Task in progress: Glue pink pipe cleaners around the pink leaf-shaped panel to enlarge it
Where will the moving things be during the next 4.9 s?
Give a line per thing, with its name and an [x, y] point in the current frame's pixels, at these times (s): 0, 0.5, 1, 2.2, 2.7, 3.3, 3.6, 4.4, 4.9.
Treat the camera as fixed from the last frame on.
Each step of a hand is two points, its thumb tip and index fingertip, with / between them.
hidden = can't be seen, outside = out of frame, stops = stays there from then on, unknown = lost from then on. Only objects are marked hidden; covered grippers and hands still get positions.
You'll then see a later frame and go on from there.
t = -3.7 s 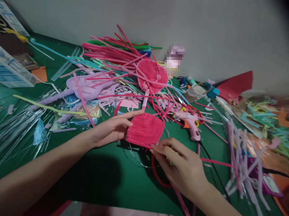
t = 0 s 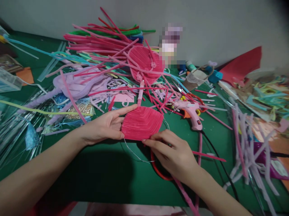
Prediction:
long pink pipe cleaner: [195, 153] [194, 152] [194, 153] [194, 152] [188, 139] [184, 141] [194, 141] [189, 141] [189, 141]
right hand: [153, 143]/[143, 141] [153, 142]/[144, 141] [153, 143]/[144, 140] [153, 143]/[144, 141] [152, 144]/[143, 141] [147, 147]/[137, 142] [151, 142]/[143, 139] [146, 141]/[141, 142] [146, 143]/[139, 141]

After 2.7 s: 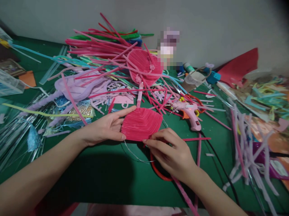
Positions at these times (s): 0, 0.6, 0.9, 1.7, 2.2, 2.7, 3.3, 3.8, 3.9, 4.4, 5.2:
pink leaf-shaped panel on wire frame: [141, 125] [142, 124] [142, 124] [142, 124] [141, 124] [142, 125] [143, 127] [144, 130] [144, 130] [145, 133] [143, 124]
long pink pipe cleaner: [186, 140] [182, 141] [192, 141] [187, 141] [187, 141] [184, 141] [183, 145] [186, 147] [184, 147] [185, 150] [166, 148]
left hand: [130, 137]/[137, 107] [129, 138]/[138, 108] [129, 138]/[137, 108] [130, 138]/[137, 109] [130, 138]/[138, 109] [130, 138]/[138, 110] [133, 144]/[142, 112] [135, 148]/[146, 114] [135, 148]/[146, 113] [140, 152]/[148, 116] [123, 105]/[137, 103]
right hand: [152, 144]/[143, 142] [146, 148]/[137, 143] [150, 142]/[142, 140] [146, 141]/[140, 143] [145, 144]/[139, 142] [142, 149]/[135, 141] [139, 153]/[134, 141] [145, 147]/[139, 144] [144, 149]/[137, 146] [145, 150]/[138, 148] [174, 125]/[171, 121]

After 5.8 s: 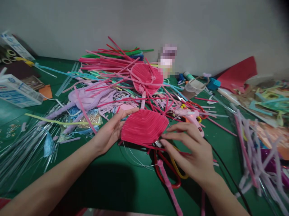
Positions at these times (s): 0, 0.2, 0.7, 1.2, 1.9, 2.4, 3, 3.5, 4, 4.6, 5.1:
pink leaf-shaped panel on wire frame: [144, 127] [144, 127] [147, 127] [148, 125] [144, 116] [143, 114] [144, 114] [143, 115] [143, 118] stops
long pink pipe cleaner: [165, 151] [163, 149] [197, 154] [201, 153] [174, 144] [174, 144] [175, 145] [174, 148] [175, 163] [174, 162] [172, 160]
pink hot glue gun: [190, 116] [190, 116] [190, 116] [190, 116] [192, 116] [211, 112] [214, 111] [230, 117] [208, 117] [233, 118] [241, 119]
left hand: [126, 110]/[138, 110] [131, 117]/[135, 109] [140, 139]/[140, 110] [140, 134]/[137, 109] [132, 120]/[132, 105] [132, 121]/[131, 104] [127, 111]/[131, 106] [123, 108]/[131, 106] [119, 106]/[129, 106] [123, 108]/[130, 107] [123, 108]/[131, 107]
right hand: [164, 140]/[163, 137] [155, 147]/[152, 144] [153, 148]/[149, 145] [157, 143]/[155, 140] [183, 124]/[196, 121] [198, 120]/[217, 118] [208, 118]/[220, 114] [205, 118]/[214, 125] [196, 123]/[206, 126] [212, 122]/[219, 131] [214, 122]/[224, 131]

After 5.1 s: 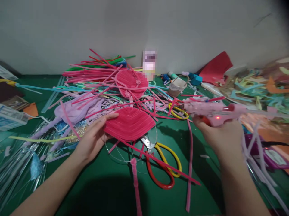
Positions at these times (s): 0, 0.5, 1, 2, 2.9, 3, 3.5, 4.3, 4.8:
pink leaf-shaped panel on wire frame: [130, 124] [129, 129] [118, 127] [118, 127] [130, 126] [127, 121] [129, 123] stops
long pink pipe cleaner: [159, 161] [159, 161] [165, 160] [165, 160] [161, 154] [156, 144] [151, 141] [146, 141] [146, 141]
pink hot glue gun: [217, 112] [206, 115] [204, 117] [216, 108] [192, 118] [181, 121] [173, 123] [167, 125] [166, 125]
left hand: [108, 117]/[116, 115] [115, 120]/[117, 113] [161, 124]/[157, 118] [98, 110]/[97, 108] [123, 119]/[123, 116] [120, 117]/[120, 112] [126, 120]/[125, 111] stops
right hand: [196, 117]/[207, 125] [187, 120]/[191, 125] [184, 122]/[187, 128] [192, 116]/[204, 124] [178, 126]/[194, 132] [175, 129]/[189, 137] [171, 132]/[184, 137] [168, 132]/[173, 135] [167, 132]/[173, 137]

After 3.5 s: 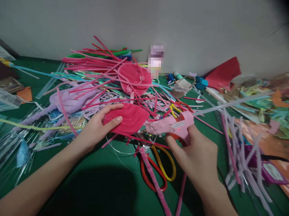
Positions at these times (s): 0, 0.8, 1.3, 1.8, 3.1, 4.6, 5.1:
long pink pipe cleaner: [148, 142] [143, 141] [143, 141] [142, 141] [142, 141] [156, 148] [157, 150]
pink hot glue gun: [174, 125] [167, 127] [166, 126] [166, 126] [166, 126] [187, 118] [189, 119]
right hand: [170, 134]/[183, 141] [166, 134]/[172, 137] [166, 134]/[171, 140] [165, 134]/[171, 140] [166, 134]/[173, 142] [178, 125]/[193, 132] [179, 126]/[193, 131]

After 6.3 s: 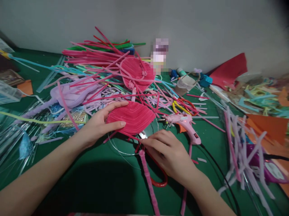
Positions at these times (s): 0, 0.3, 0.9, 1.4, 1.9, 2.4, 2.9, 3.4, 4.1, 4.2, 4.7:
pink leaf-shaped panel on wire frame: [132, 118] [133, 119] [134, 120] [134, 120] [134, 121] [133, 118] [130, 113] [137, 122] [145, 115] stops
long pink pipe cleaner: [138, 140] [142, 138] [150, 138] [150, 138] [157, 138] [155, 135] [153, 137] [164, 160] [170, 153] stops
left hand: [128, 123]/[129, 104] [130, 128]/[130, 104] [132, 132]/[132, 105] [132, 133]/[132, 105] [132, 133]/[132, 107] [129, 128]/[128, 99] [117, 105]/[122, 98] [113, 101]/[127, 105] [141, 138]/[139, 139] stops
right hand: [147, 146]/[139, 142] [151, 141]/[143, 139] [154, 139]/[145, 138] [152, 140]/[144, 139] [144, 149]/[137, 140] [156, 139]/[154, 130] [148, 139]/[150, 131] [164, 128]/[161, 126] [170, 123]/[167, 123] stops

